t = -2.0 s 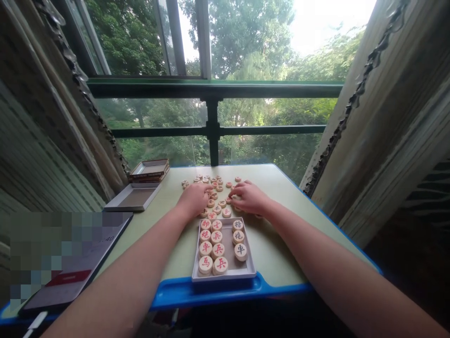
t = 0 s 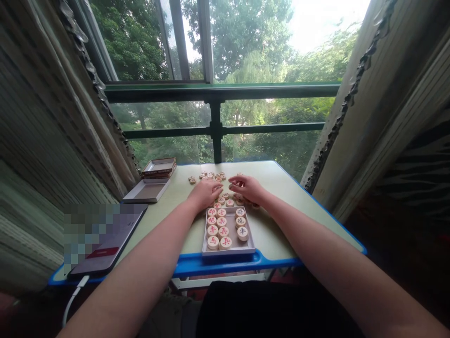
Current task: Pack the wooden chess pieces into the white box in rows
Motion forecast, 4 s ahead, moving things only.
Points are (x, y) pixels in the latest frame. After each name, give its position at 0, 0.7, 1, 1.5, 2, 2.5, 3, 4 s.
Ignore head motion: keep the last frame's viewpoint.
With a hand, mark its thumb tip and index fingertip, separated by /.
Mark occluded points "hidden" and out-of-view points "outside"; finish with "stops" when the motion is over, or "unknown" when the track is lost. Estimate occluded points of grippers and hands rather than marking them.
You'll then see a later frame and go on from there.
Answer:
round wooden chess piece with black character: hidden (226, 181) (229, 181) (250, 231) (248, 237) (248, 240) (248, 238) (246, 241)
left hand: (222, 188)/(224, 185) (227, 180)/(224, 180) (226, 179)/(224, 179) (221, 177)/(223, 182) (223, 179)/(224, 184) (235, 222)/(244, 199) (238, 231)/(247, 206) (239, 231)/(248, 207)
right hand: (230, 187)/(227, 181) (225, 186)/(226, 177) (227, 186)/(226, 180) (250, 240)/(245, 231) (248, 247)/(243, 238) (249, 249)/(242, 238) (250, 246)/(242, 237) (248, 247)/(241, 242)

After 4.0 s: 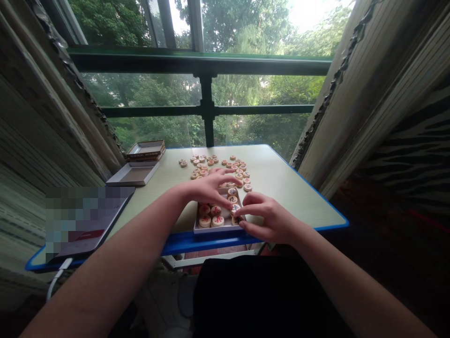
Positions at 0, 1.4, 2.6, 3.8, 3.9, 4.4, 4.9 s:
left hand: (232, 209)/(241, 187) (231, 208)/(241, 187) (228, 184)/(232, 173) (205, 161)/(206, 158) (206, 167)/(207, 165) (219, 178)/(220, 180) (218, 175)/(222, 174)
right hand: (241, 223)/(234, 219) (239, 224)/(234, 226) (235, 222)/(232, 222) (245, 162)/(242, 163) (247, 166)/(243, 166) (234, 178)/(229, 179) (249, 163)/(247, 164)

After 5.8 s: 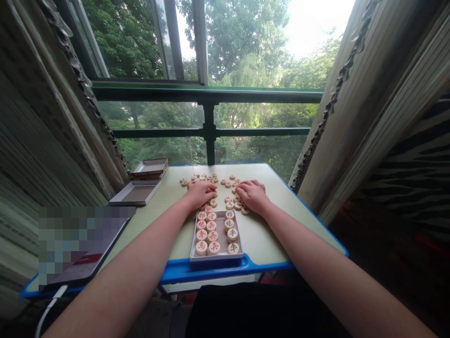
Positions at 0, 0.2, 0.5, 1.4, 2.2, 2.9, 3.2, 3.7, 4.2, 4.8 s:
round wooden chess piece with black character: hidden hidden hidden hidden hidden (231, 203) (232, 204) (233, 204) (234, 201) (237, 244)
left hand: (216, 192)/(217, 190) (215, 192)/(216, 190) (223, 186)/(220, 183) (222, 187)/(221, 183) (208, 187)/(206, 179) (201, 187)/(207, 185) (200, 190)/(208, 188) (200, 188)/(207, 188) (188, 193)/(195, 191) (195, 205)/(204, 208)
right hand: (237, 187)/(235, 190) (238, 187)/(235, 188) (233, 192)/(231, 186) (239, 185)/(235, 184) (249, 188)/(244, 186) (230, 207)/(228, 202) (230, 209)/(228, 204) (232, 209)/(230, 203) (232, 206)/(230, 201) (240, 248)/(234, 241)

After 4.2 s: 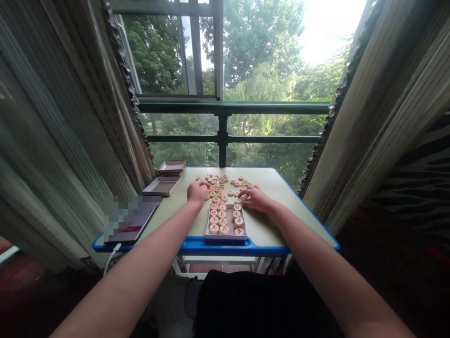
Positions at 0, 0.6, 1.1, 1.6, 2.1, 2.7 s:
round wooden chess piece with black character: (242, 198) (243, 227) (241, 229) stops
left hand: (204, 189)/(209, 187) (210, 197)/(217, 200) (225, 219)/(234, 224) (234, 230)/(239, 228) (222, 210)/(228, 210) (220, 203)/(227, 205)
right hand: (240, 202)/(238, 197) (245, 231)/(241, 225) (245, 234)/(239, 227) stops

